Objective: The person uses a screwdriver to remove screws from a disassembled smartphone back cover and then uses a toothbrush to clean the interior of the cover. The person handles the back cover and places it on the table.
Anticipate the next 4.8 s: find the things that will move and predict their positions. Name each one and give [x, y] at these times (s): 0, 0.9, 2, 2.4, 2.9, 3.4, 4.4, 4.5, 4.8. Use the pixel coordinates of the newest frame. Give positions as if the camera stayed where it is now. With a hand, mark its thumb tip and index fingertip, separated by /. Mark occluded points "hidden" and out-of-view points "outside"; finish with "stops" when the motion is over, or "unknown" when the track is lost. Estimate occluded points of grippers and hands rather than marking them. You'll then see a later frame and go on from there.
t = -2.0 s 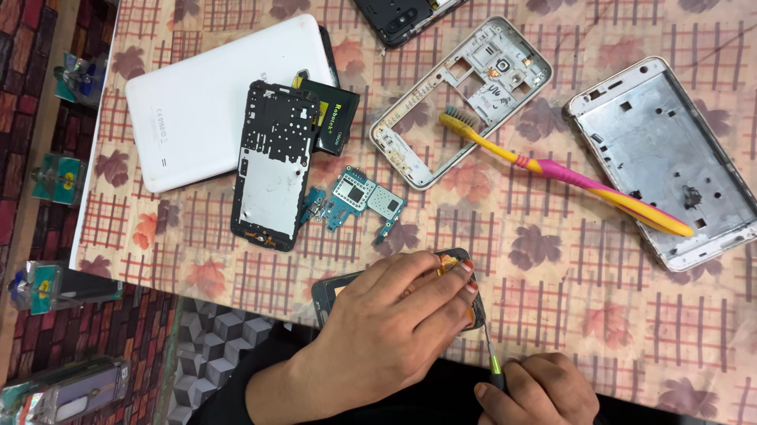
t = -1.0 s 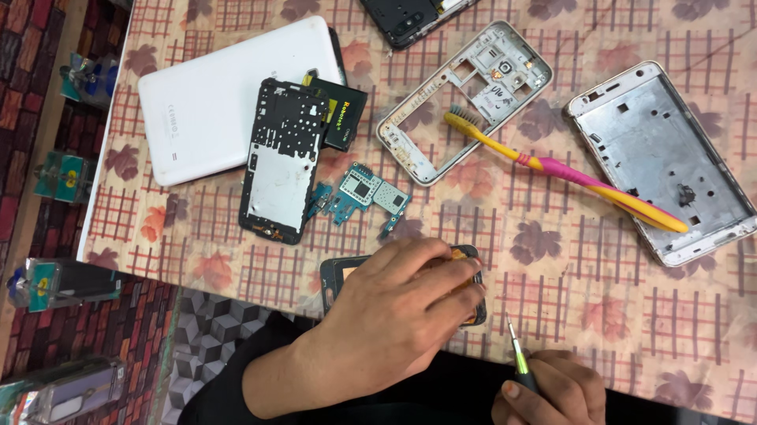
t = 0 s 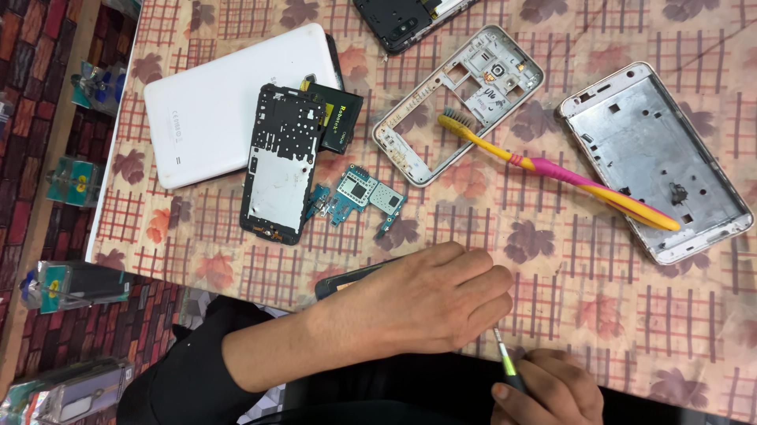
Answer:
green and black screwdriver: [511, 372] [497, 365] [496, 359] [494, 358] [495, 359] [528, 377] [487, 363] [493, 362] [491, 355]
copper-backed phone screen panel: [390, 295] [419, 294] [397, 325] [397, 328] [403, 322] [401, 326] [425, 301] stops
left hand: [480, 310]/[482, 298] [474, 311]/[464, 306] [465, 297]/[477, 287] [486, 290]/[483, 282] [457, 285]/[501, 260] [445, 354]/[438, 327] [456, 319]/[462, 284] [460, 316]/[465, 281] [459, 308]/[467, 279]
right hand: [504, 378]/[505, 377] [477, 391]/[490, 368] [471, 382]/[490, 359] [470, 380]/[486, 361] [470, 380]/[486, 360] [522, 397]/[531, 373] [473, 372]/[479, 371] [475, 369]/[482, 366] [478, 364]/[480, 362]

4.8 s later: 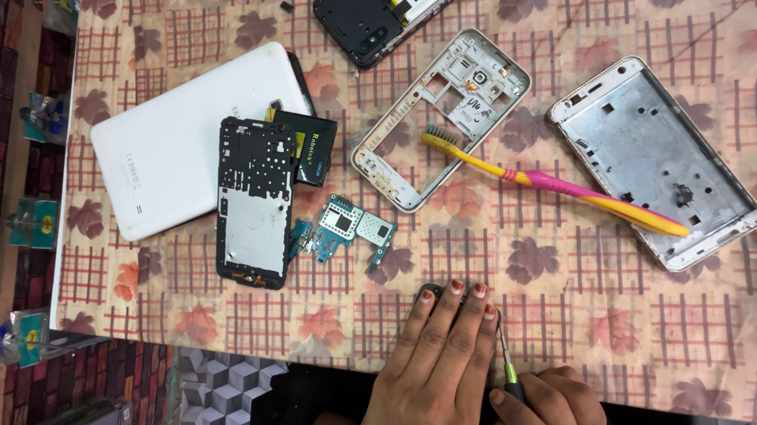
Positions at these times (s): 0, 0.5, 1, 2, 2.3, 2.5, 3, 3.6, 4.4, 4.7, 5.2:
green and black screwdriver: [512, 378] [510, 375] [506, 375] [511, 375] [509, 368] [511, 374] [511, 371] [515, 377] [578, 423] outside outside
copper-backed phone screen panel: [441, 336] [442, 334] [442, 334] [444, 331] [445, 333] [445, 335] [443, 335] [446, 340] [496, 423] outside outside
left hand: [481, 349]/[485, 313] [482, 352]/[483, 314] [481, 352]/[484, 315] [485, 348]/[488, 312] [486, 350]/[489, 315] [486, 350]/[489, 315] [484, 350]/[487, 315] [480, 356]/[486, 307] [495, 423]/[510, 401] outside/[489, 404] outside/[462, 413]
right hand: [499, 389]/[502, 387] [496, 380]/[498, 385] [489, 376]/[497, 382] [490, 380]/[497, 383] [504, 364]/[503, 373] [497, 372]/[502, 383] [509, 368]/[501, 379] [512, 381]/[498, 394] [536, 406]/[573, 416] [533, 413]/outside [522, 418]/outside

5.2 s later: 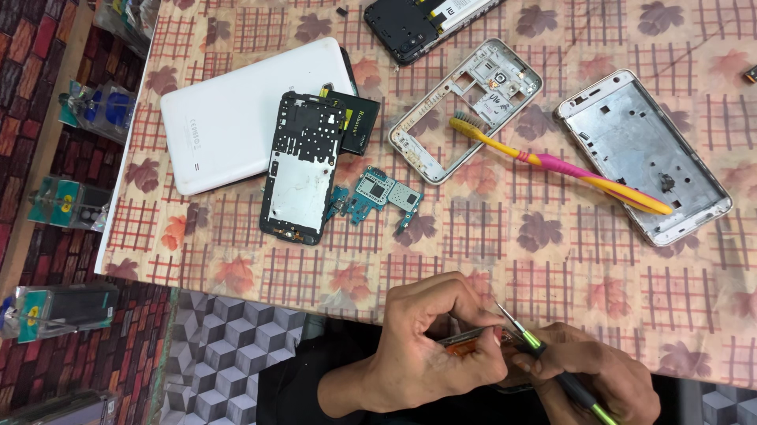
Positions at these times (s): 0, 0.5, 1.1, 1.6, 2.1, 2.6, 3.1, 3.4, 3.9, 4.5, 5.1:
green and black screwdriver: [554, 362] [553, 359] [544, 364] [544, 357] [544, 352] [548, 347] [548, 349] [560, 347] [545, 348] [542, 349] [554, 342]
copper-backed phone screen panel: [497, 357] [498, 359] [502, 374] [499, 364] [505, 355] [500, 346] [502, 342] [507, 340] [500, 342] stops
left hand: [497, 340]/[478, 330] [480, 322]/[485, 302] [478, 324]/[480, 312] [484, 327]/[427, 310] [484, 297]/[480, 292] [490, 301]/[481, 292] [492, 284]/[486, 283] [476, 283]/[482, 275] [503, 301]/[498, 296] [485, 283]/[480, 286] [493, 291]/[490, 275]
right hand: [524, 356]/[546, 361] [517, 353]/[542, 350] [529, 375]/[531, 358] [529, 365]/[536, 356] [518, 350]/[536, 347] [524, 337]/[541, 342] [523, 340]/[542, 343] [533, 334]/[558, 338] [519, 332]/[545, 343] [519, 331]/[541, 342] [532, 329]/[551, 335]

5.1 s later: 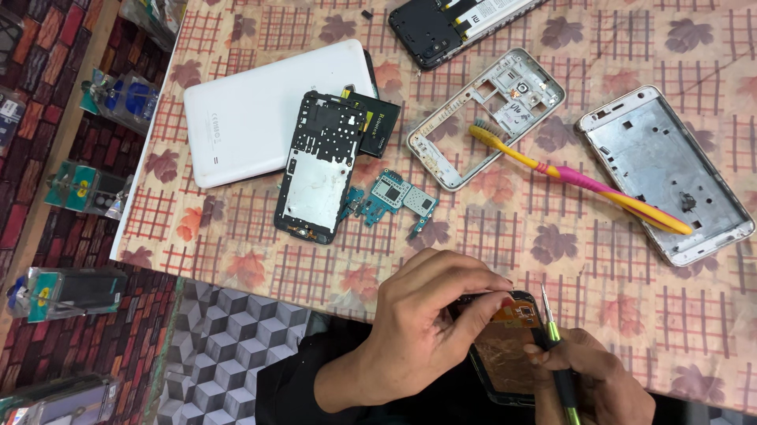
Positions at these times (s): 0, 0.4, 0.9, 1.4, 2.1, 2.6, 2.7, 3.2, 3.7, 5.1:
green and black screwdriver: [559, 357] [549, 357] [560, 356] [541, 365] [548, 374] [561, 370] [562, 369] [554, 373] [551, 376] [544, 380]
copper-backed phone screen panel: [505, 348] [508, 348] [505, 348] [498, 358] [505, 373] [507, 373] [509, 371] [506, 375] [507, 380] [501, 380]
left hand: [503, 301]/[501, 284] [498, 283]/[487, 283] [496, 287]/[464, 286] [500, 325]/[504, 314] [519, 328]/[491, 321] [483, 291]/[488, 297] [478, 284]/[491, 299] [485, 341]/[486, 329] [490, 357]/[471, 341] [487, 340]/[488, 326]
right hand: [538, 342]/[557, 348] [525, 342]/[544, 352] [540, 344]/[557, 347] [525, 350]/[541, 360] [522, 370]/[545, 372] [532, 363]/[556, 367] [534, 361]/[558, 366] [527, 371]/[552, 374] [529, 377]/[549, 378] [523, 390]/[541, 384]

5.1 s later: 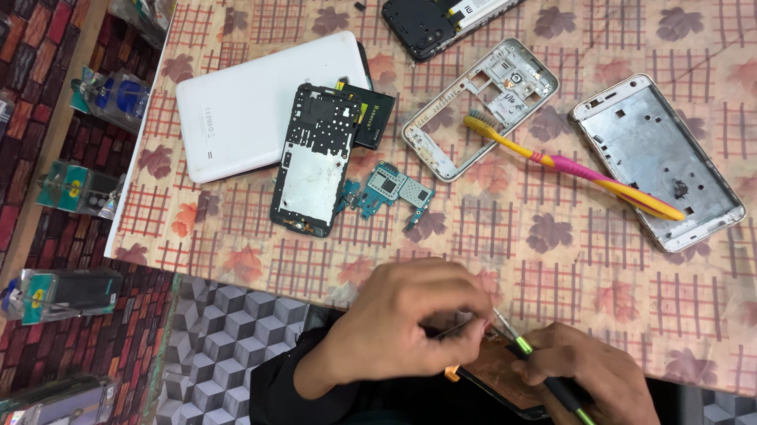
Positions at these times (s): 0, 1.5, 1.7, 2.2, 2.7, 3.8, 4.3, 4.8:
green and black screwdriver: [541, 368] [549, 364] [552, 362] [561, 360] [560, 364] [548, 361] [557, 355] [548, 355]
copper-backed phone screen panel: [499, 369] [509, 370] [508, 364] [506, 359] [502, 347] [511, 343] stops
left hand: [484, 330]/[485, 316] [483, 304]/[479, 295] [481, 286]/[473, 280] [494, 337]/[501, 310] [514, 340]/[527, 328] [498, 306]/[493, 294] [505, 310]/[497, 291] [496, 298]/[490, 291]
right hand: [521, 380]/[538, 373] [521, 367]/[544, 363] [526, 363]/[548, 365] [538, 352]/[561, 360] [524, 376]/[543, 377] [519, 352]/[543, 361] [527, 344]/[554, 352] [519, 341]/[543, 352]

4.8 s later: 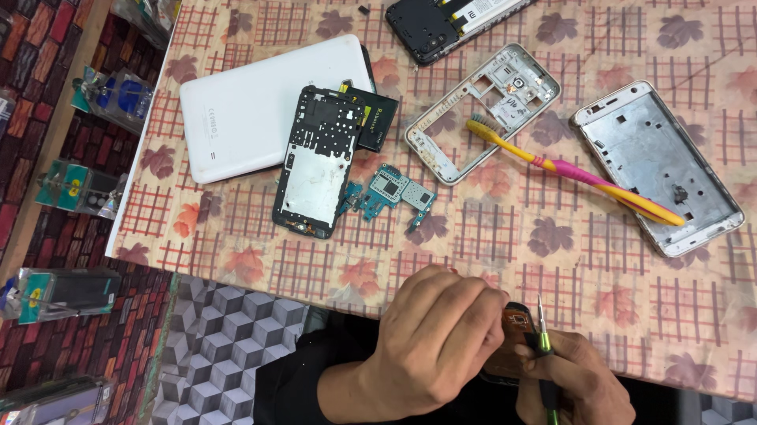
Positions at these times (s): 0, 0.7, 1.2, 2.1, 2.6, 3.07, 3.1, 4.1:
green and black screwdriver: [546, 360] [545, 360] [546, 358] [564, 353] [580, 354] stops
copper-backed phone screen panel: [509, 344] [503, 343] [502, 345] [510, 340] [523, 338] stops
left hand: [496, 301]/[490, 294] [493, 310]/[486, 295] [491, 308]/[488, 293] [461, 302]/[491, 276] [474, 304]/[487, 239] [473, 316]/[487, 274] [471, 319]/[483, 277] [476, 318]/[493, 269]
right hand: [518, 346]/[542, 357] [517, 341]/[541, 354] [520, 339]/[544, 354] [542, 340]/[568, 346] [552, 344]/[578, 354] [547, 343]/[576, 364] [547, 345]/[577, 364] [546, 348]/[586, 363]

